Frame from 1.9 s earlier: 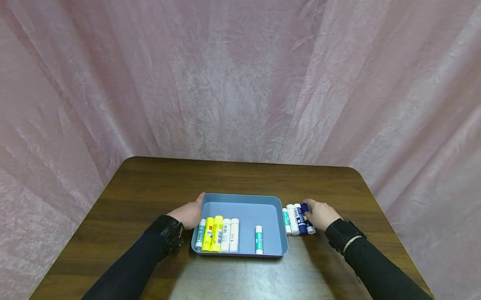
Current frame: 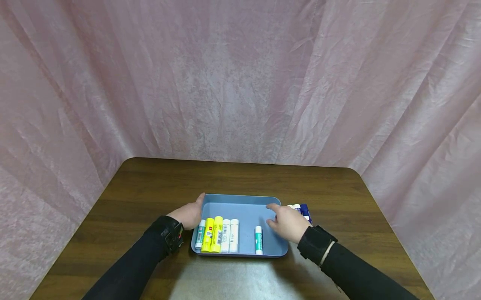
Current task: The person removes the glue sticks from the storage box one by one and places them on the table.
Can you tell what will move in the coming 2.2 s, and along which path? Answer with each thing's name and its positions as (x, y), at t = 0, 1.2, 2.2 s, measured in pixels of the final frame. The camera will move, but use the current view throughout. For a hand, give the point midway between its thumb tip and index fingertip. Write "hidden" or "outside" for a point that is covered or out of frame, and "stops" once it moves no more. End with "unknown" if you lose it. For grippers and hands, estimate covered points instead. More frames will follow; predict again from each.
right hand: (264, 214) (256, 230) (253, 234)

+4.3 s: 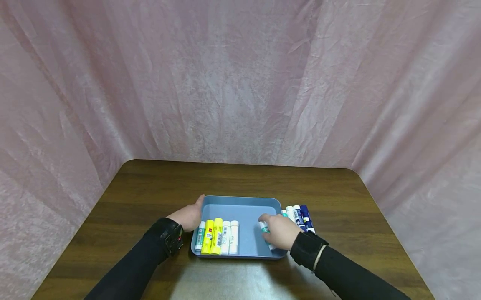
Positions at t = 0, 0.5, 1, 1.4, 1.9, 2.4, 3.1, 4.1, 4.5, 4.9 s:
green and white glue stick: (268, 234) (270, 230) (274, 226) (281, 222) (288, 218) (295, 217) (302, 215) (309, 214) (311, 214) (313, 215)
right hand: (258, 228) (261, 224) (266, 220) (273, 214) (281, 211) (287, 208) (295, 207) (302, 206) (304, 207) (307, 208)

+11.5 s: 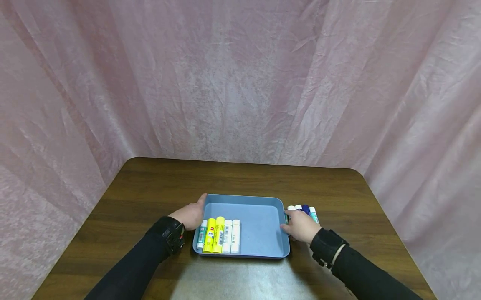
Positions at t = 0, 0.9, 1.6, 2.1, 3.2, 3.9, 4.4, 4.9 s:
green and white glue stick: (202, 233) (202, 233) (202, 233) (202, 233) (203, 246) hidden hidden (204, 240)
white glue stick: (236, 237) (236, 237) (236, 237) (236, 237) (242, 237) (258, 237) (278, 236) (278, 236)
left hand: (203, 203) (203, 203) (203, 207) (205, 225) (206, 230) (211, 231) (213, 230) (213, 225)

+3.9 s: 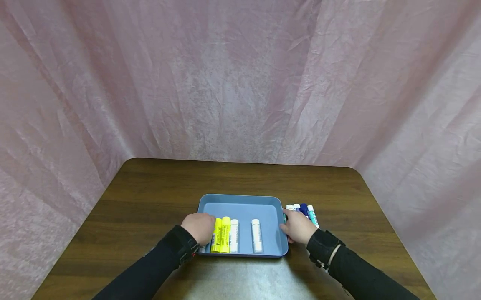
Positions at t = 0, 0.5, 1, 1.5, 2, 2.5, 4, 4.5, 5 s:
green and white glue stick: hidden hidden (203, 239) (205, 223) (202, 215) (197, 211) (191, 213) (192, 216) (192, 217)
yellow glue stick: (216, 235) (217, 235) (215, 236) (202, 235) stops
yellow glue stick: (225, 234) (226, 234) (224, 235) (211, 234) stops
white glue stick: (234, 236) (234, 236) (232, 236) (220, 235) stops
white glue stick: (256, 236) (277, 235) stops
left hand: (210, 231) (211, 229) (212, 225) (211, 214) (206, 205) (201, 201) (195, 203) (196, 206) (196, 207)

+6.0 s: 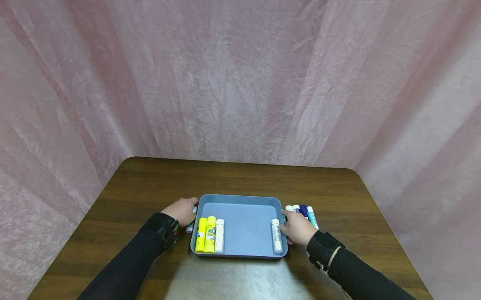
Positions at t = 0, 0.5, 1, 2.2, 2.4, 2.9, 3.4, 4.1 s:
left hand: (195, 209) (195, 208) (195, 209) (194, 208) (194, 206) (199, 205) (204, 216) (205, 224)

